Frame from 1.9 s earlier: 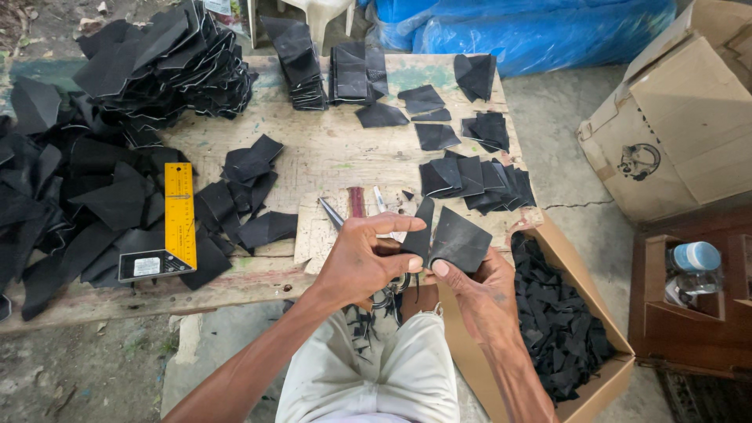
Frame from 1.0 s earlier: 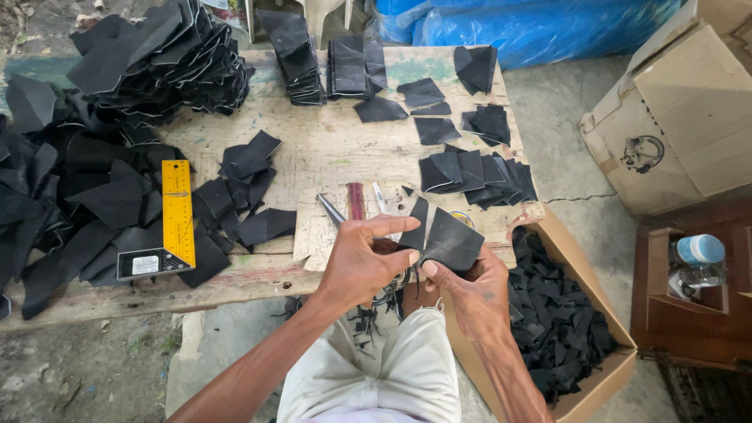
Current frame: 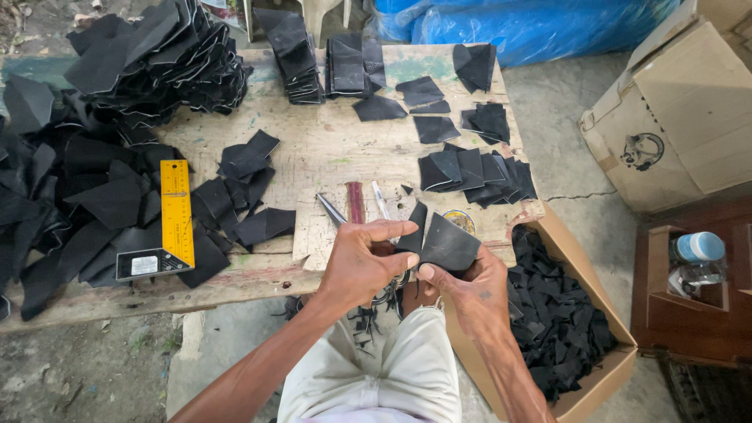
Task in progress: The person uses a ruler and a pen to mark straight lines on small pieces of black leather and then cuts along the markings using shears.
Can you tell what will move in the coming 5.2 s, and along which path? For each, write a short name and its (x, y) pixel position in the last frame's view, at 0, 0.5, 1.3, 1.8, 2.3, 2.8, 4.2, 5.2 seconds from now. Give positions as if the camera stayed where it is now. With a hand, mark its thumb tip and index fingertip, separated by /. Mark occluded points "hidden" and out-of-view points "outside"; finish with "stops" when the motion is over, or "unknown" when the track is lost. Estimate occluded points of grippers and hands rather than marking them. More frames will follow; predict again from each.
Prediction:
narrow black leather piece: (412, 237) (413, 242) (414, 242) (414, 243) (412, 243) (412, 245) (412, 250) (406, 266)
squarish black leather piece: (449, 244) (443, 252) (442, 260) (444, 261) (442, 261) (438, 263) (436, 269) (433, 278)
left hand: (414, 259)/(414, 225) (416, 261)/(430, 223) (412, 256)/(415, 229) (414, 254)/(417, 225) (417, 254)/(416, 226) (415, 256)/(419, 227) (414, 257)/(421, 231) (412, 252)/(417, 234)
right hand: (422, 268)/(435, 251) (436, 257)/(442, 225) (428, 264)/(438, 242) (427, 261)/(437, 243) (424, 260)/(435, 243) (427, 258)/(436, 236) (428, 261)/(434, 239) (425, 260)/(430, 244)

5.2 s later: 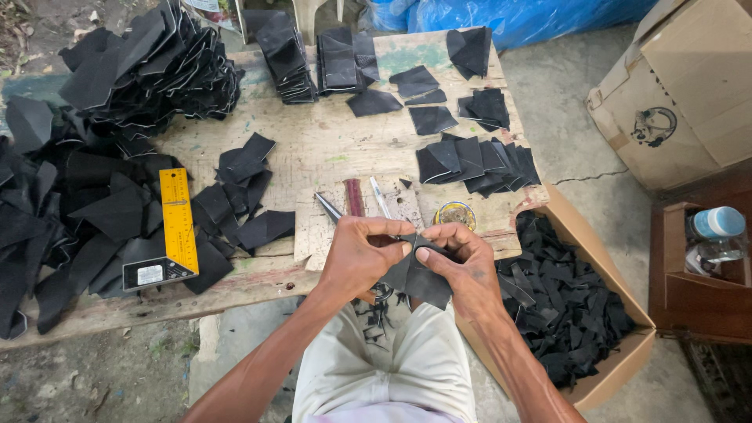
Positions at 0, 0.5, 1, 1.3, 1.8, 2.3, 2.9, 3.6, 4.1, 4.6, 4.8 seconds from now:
narrow black leather piece: (402, 262) (401, 260) (402, 261) (403, 261) (402, 265) (399, 272) (402, 265) (399, 269) (399, 270) (405, 245) (405, 243)
squarish black leather piece: (430, 273) (431, 273) (431, 273) (433, 274) (431, 279) (426, 285) (430, 275) (427, 280) (425, 283) (435, 256) (436, 255)
right hand: (421, 255)/(425, 239) (423, 250)/(430, 229) (424, 250)/(431, 229) (426, 247)/(434, 219) (425, 248)/(441, 225) (418, 252)/(437, 233) (419, 262)/(432, 223) (416, 264)/(435, 230) (415, 263)/(430, 228) (415, 264)/(430, 215) (416, 265)/(433, 222)

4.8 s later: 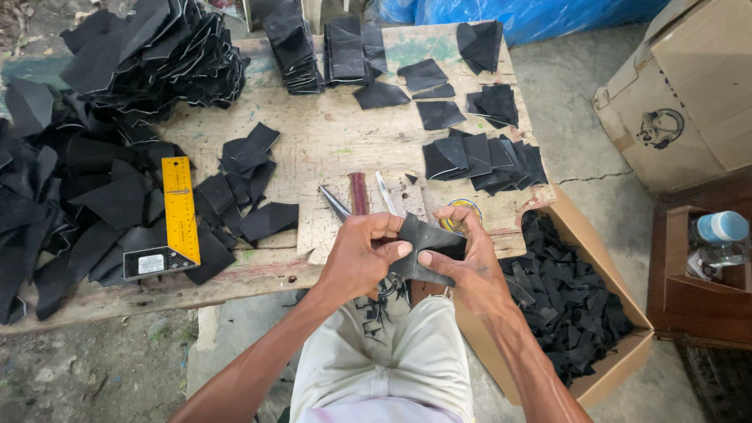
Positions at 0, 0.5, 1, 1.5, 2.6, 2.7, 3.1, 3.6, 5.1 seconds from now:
narrow black leather piece: (409, 239) (410, 236) (407, 238) (406, 252) (447, 270) (452, 259) (419, 215) (398, 224) (399, 222)
squarish black leather piece: (439, 251) (439, 246) (436, 244) (438, 267) (485, 281) (490, 269) (461, 220) (439, 228) (439, 224)
pointed black leather piece: (381, 95) (381, 95) (381, 95) (381, 95) (393, 104) (392, 109) (347, 197) (328, 232) (334, 226)
left hand: (407, 249)/(413, 233) (407, 243)/(410, 227) (405, 250)/(406, 236) (417, 259)/(418, 263) (378, 125)/(384, 109) (378, 136)/(380, 117) (372, 217)/(373, 184) (363, 250)/(369, 209) (371, 249)/(372, 202)
right hand: (420, 260)/(437, 217) (421, 261)/(434, 219) (424, 263)/(436, 236) (421, 278)/(419, 276) (456, 296)/(457, 288) (462, 284)/(463, 275) (431, 242)/(431, 230) (411, 247)/(410, 237) (404, 247)/(407, 234)

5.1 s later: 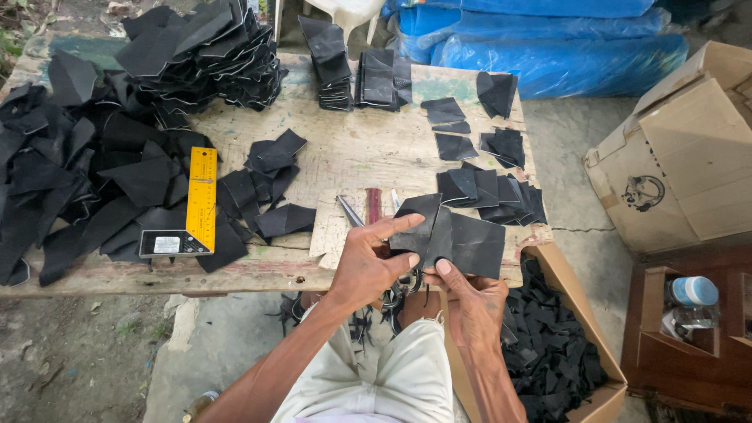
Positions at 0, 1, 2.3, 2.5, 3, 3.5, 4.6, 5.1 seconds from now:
narrow black leather piece: (441, 241) (443, 236) (439, 242) (437, 244) (431, 255) (432, 268) (438, 274) (435, 277)
squarish black leather piece: (477, 247) (480, 245) (476, 251) (475, 253) (460, 267) (455, 286) (461, 290) (456, 293)
pointed black leather piece: (415, 230) (414, 227) (415, 228) (414, 228) (417, 236) (435, 247) stops
left hand: (416, 260)/(423, 219) (417, 262)/(422, 215) (418, 257)/(416, 218) (419, 258)/(417, 219) (415, 268)/(422, 226) (422, 269)/(432, 233) (426, 265)/(423, 239) (428, 268)/(426, 241)
right hand: (443, 263)/(446, 252) (444, 265)/(449, 254) (432, 272)/(441, 261) (430, 271)/(439, 261) (469, 265)/(501, 227) (437, 277)/(443, 239) stops

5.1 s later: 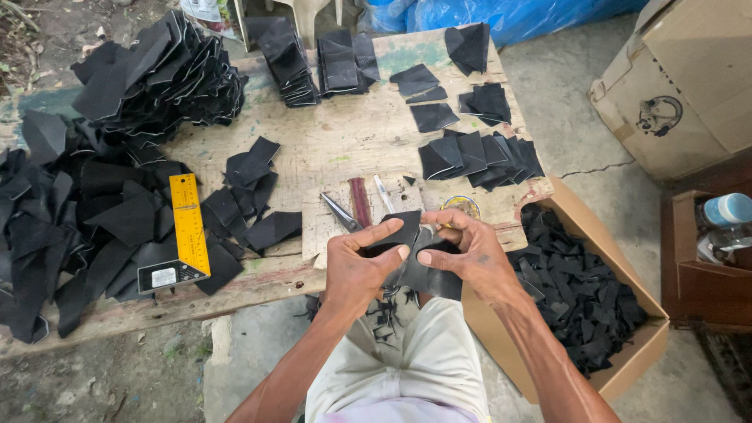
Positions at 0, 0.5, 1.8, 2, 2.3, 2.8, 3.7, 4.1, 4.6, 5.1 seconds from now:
narrow black leather piece: (417, 257) (416, 261) (418, 269) (419, 269) (420, 269) (418, 271) (412, 273) (401, 277) (396, 257) (410, 299)
squarish black leather piece: (442, 270) (439, 274) (442, 278) (444, 279) (444, 279) (441, 279) (434, 286) (421, 301) (400, 282) (408, 327)
pointed black leather piece: (395, 237) (395, 239) (396, 246) (397, 245) (397, 245) (397, 245) (395, 242) (398, 238) (400, 222) (412, 272)
left hand: (406, 250)/(401, 223) (406, 252)/(398, 224) (410, 250)/(404, 227) (408, 250)/(401, 227) (407, 249)/(401, 227) (408, 250)/(402, 229) (408, 249)/(404, 229) (402, 246)/(398, 223) (384, 239)/(391, 241) (399, 292)/(398, 293)
right hand: (422, 260)/(422, 220) (420, 262)/(421, 226) (424, 255)/(429, 226) (426, 253)/(434, 227) (423, 251)/(436, 227) (424, 249)/(432, 219) (428, 254)/(440, 223) (415, 261)/(424, 275) (419, 247)/(418, 250) (415, 296)/(413, 290)

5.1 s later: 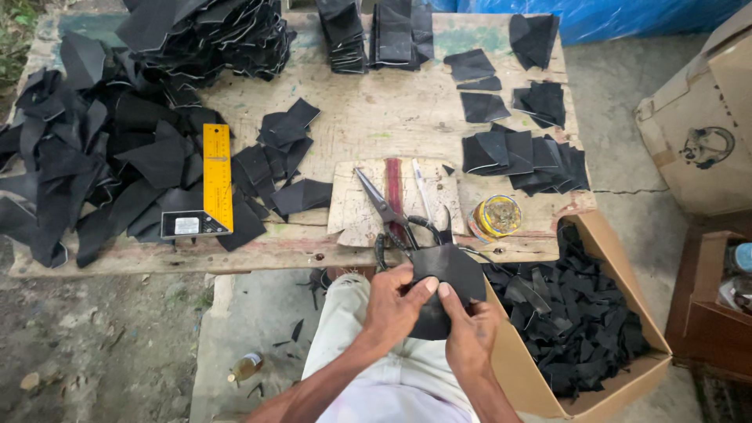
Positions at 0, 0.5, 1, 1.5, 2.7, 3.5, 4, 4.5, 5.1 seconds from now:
narrow black leather piece: (439, 294) (440, 283) (424, 272) (393, 232) (378, 210) (378, 210) (378, 210) (378, 210) hidden
squarish black leather piece: (432, 321) (435, 313) (421, 300) (390, 263) (374, 229) stops
pointed black leather piece: (448, 267) (448, 257) (432, 243) (393, 203) (380, 184) stops
large metal shears: (391, 219) (396, 228) (315, 219) (287, 197) stops
white pen: (423, 192) (423, 192) (423, 192) (423, 192) (424, 257) (406, 256) (420, 253) (418, 243) (439, 248)
yellow try square ruler: (217, 181) (217, 181) (217, 181) (217, 181) (215, 187) (202, 174) (342, 220) (346, 225) (378, 234)
left hand: (433, 285)/(430, 285) (398, 197)/(369, 174) (311, 189)/(308, 172) (361, 211)/(360, 202) (232, 190)/(204, 171) (211, 184)/(206, 169) (339, 219)/(348, 204) (347, 224)/(352, 210) (372, 235)/(377, 214)
right hand: (444, 291)/(442, 285) (464, 279)/(458, 285) (444, 272)/(441, 259) (418, 231)/(418, 223) (415, 276)/(414, 264) (396, 276)/(389, 261) (407, 269)/(401, 248) (406, 267)/(400, 247) (420, 274)/(414, 256)

